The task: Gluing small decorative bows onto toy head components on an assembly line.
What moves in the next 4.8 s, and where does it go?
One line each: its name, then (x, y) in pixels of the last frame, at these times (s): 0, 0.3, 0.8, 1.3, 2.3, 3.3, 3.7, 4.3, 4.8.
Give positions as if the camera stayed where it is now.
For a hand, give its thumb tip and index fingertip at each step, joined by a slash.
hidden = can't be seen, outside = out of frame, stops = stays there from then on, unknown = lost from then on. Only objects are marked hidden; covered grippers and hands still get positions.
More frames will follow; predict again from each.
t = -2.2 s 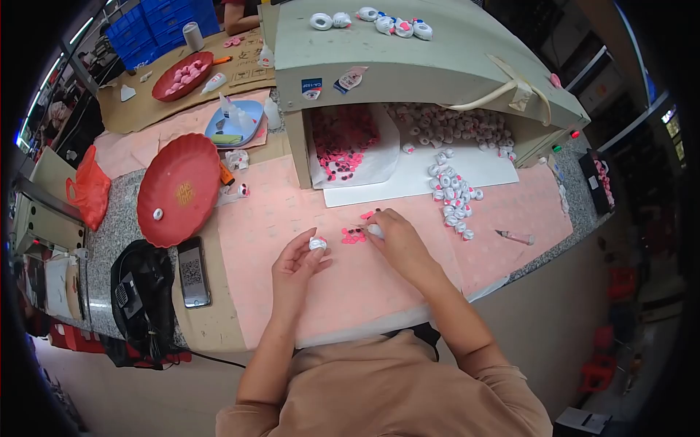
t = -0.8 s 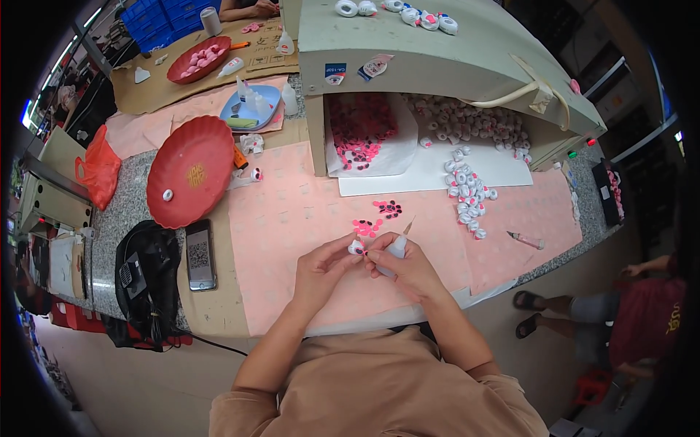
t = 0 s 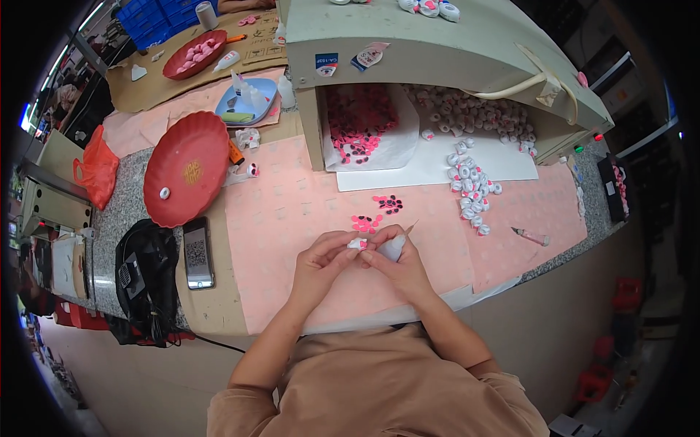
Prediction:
small translucent glue bottle: (392, 248) (392, 247) (402, 241) (428, 248) (479, 220) (442, 229) (410, 242) (399, 249) (390, 260)
white toy head: (358, 244) (363, 247) (372, 242) (241, 201) (233, 195) stops
white toy head: hidden hidden hidden hidden hidden outside (295, 263) (332, 243) (339, 247)
small pink and black bow: (363, 245) (369, 248) (378, 241) hidden hidden hidden hidden hidden hidden
left hand: (350, 253)/(353, 233) (354, 254)/(360, 237) (359, 248)/(366, 234) (240, 210)/(233, 200) (455, 197)/(458, 187) unknown
right hand: (366, 253)/(370, 248) (363, 257)/(368, 243) (376, 250)/(377, 239) (403, 245)/(408, 231) (470, 224)/(468, 214) (427, 234)/(429, 223) (413, 243)/(409, 227) (401, 250)/(404, 246) (383, 264)/(394, 253)

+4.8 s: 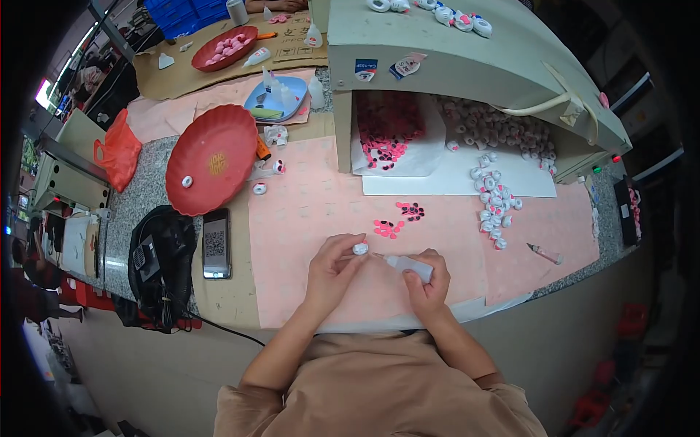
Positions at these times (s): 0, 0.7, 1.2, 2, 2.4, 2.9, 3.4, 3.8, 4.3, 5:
small translucent glue bottle: (409, 267) (404, 267) (407, 267) (408, 266) (421, 240) (413, 234) (417, 237) (419, 234) (429, 234) (424, 254)
white toy head: (360, 249) (361, 251) (361, 249) (361, 248) (344, 237) (339, 240) (339, 241) (339, 241) (344, 245) (352, 270)
left hand: (362, 257)/(362, 237) (362, 260)/(364, 238) (358, 263)/(360, 240) (356, 262)/(358, 238) (343, 247)/(341, 226) (354, 240)/(353, 217) (355, 237)/(355, 216) (354, 236)/(355, 214) (359, 240)/(359, 215) (375, 260)/(376, 236)
right hand: (402, 270)/(413, 259) (395, 270)/(407, 260) (401, 269)/(410, 261) (400, 268)/(411, 260) (404, 241)/(415, 229) (403, 239)/(405, 230) (412, 246)/(414, 234) (414, 245)/(416, 230) (420, 246)/(421, 235) (408, 254)/(412, 251)

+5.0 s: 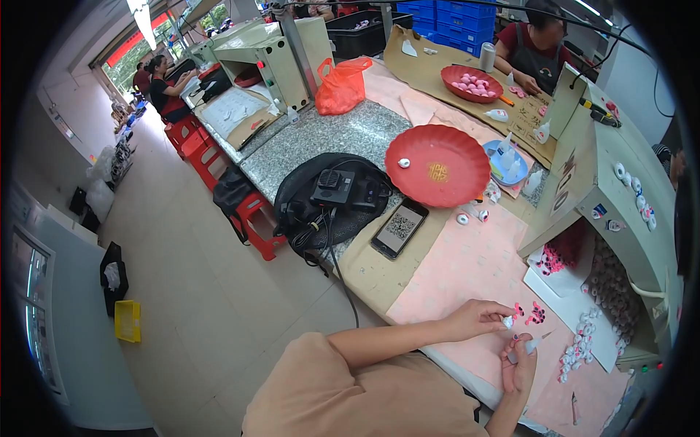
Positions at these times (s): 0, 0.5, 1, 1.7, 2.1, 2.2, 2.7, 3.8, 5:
white toy head: (507, 321) (502, 319) (502, 326) (502, 327) (500, 329) (508, 334) (508, 327) (479, 229) (479, 229)
left hand: (501, 329)/(514, 313) (493, 327)/(509, 313) (494, 332)/(509, 319) (493, 330)/(506, 320) (490, 331)/(501, 322) (498, 336)/(508, 329) (502, 327)/(511, 321) (503, 311)/(517, 295) outside
right hand: (519, 340)/(521, 340) (512, 338)/(514, 335) (507, 338)/(507, 336) (502, 335)/(511, 332) (495, 334)/(503, 330) (500, 340)/(511, 336) (503, 333)/(513, 326) (520, 338)/(519, 330) (522, 341)/(520, 332)

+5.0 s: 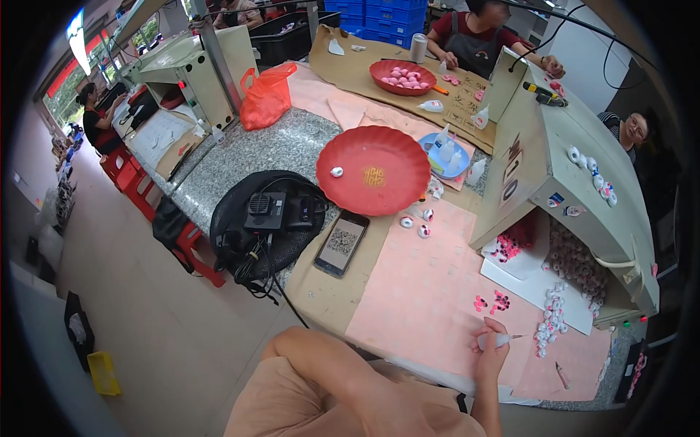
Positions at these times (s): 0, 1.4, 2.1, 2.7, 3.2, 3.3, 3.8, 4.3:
small translucent glue bottle: (494, 341) (519, 375) (510, 329) (487, 336) stops
white toy head: hidden hidden (463, 294) (457, 307) stops
left hand: outside (531, 341)/(539, 336) (466, 304)/(470, 284) (454, 315)/(459, 302) stops
right hand: (490, 330)/(487, 322) (508, 369)/(515, 363) (509, 332)/(508, 330) (478, 336)/(492, 331) stops

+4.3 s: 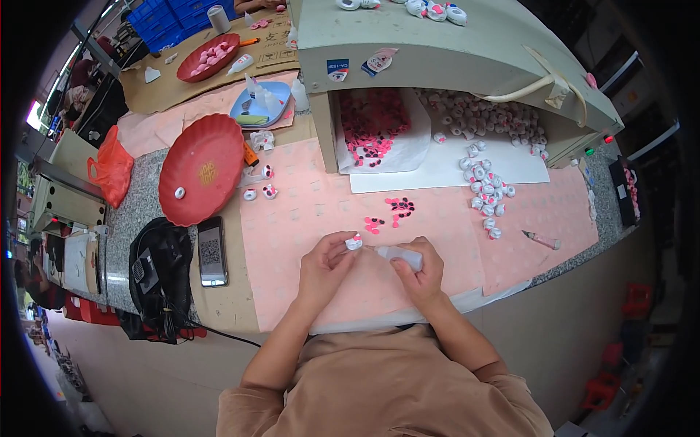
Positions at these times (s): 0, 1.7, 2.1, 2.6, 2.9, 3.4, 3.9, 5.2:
small translucent glue bottle: (400, 257) (400, 234) (407, 239) (402, 247) (398, 245) (399, 250) (399, 250) (494, 199)
white toy head: (353, 243) (340, 224) (351, 239) (362, 249) (362, 251) (370, 249) (366, 248) (248, 202)
small pink and black bow: hidden hidden (375, 240) (365, 255) (365, 254) (375, 250) (371, 250) hidden
bunch of white toy heads: (487, 190) (487, 190) (487, 190) (487, 190) (487, 190) (487, 190) (487, 190) (476, 200)
left hand: (352, 256)/(350, 234) (338, 231)/(335, 209) (351, 252)/(349, 228) (360, 262)/(363, 239) (358, 262)/(364, 241) (363, 256)/(366, 241) (353, 251)/(357, 238) (466, 216)/(469, 197)
right hand: (390, 260)/(401, 249) (386, 238)/(389, 230) (382, 247)/(384, 243) (377, 256)/(377, 254) (374, 256)/(378, 254) (373, 258)/(375, 246) (378, 257)/(375, 244) (491, 192)/(491, 181)

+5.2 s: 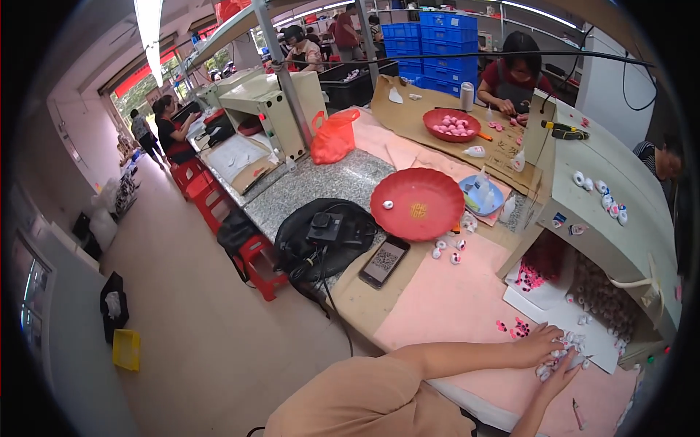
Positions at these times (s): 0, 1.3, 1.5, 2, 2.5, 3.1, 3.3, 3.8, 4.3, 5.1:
small translucent glue bottle: (571, 363) (502, 357) (502, 355) (500, 358) (503, 358) (504, 357) (501, 356) (507, 334) (518, 348) (510, 350)
left hand: (549, 361)/(559, 349) (478, 334)/(489, 320) (477, 334)/(489, 321) (477, 335)/(490, 321) (475, 335)/(486, 322) (474, 335)/(485, 322) (475, 334)/(485, 322) (478, 321)/(485, 305) (485, 335)/(497, 319) (479, 340)/(495, 327)
right hand: (573, 356)/(577, 349) (492, 356)/(508, 351) (496, 354)/(508, 350) (492, 356)/(504, 352) (495, 355)/(507, 353) (496, 356)/(508, 353) (496, 355)/(507, 352) (505, 338)/(510, 330) (502, 344)/(504, 340) (491, 343)/(491, 342)

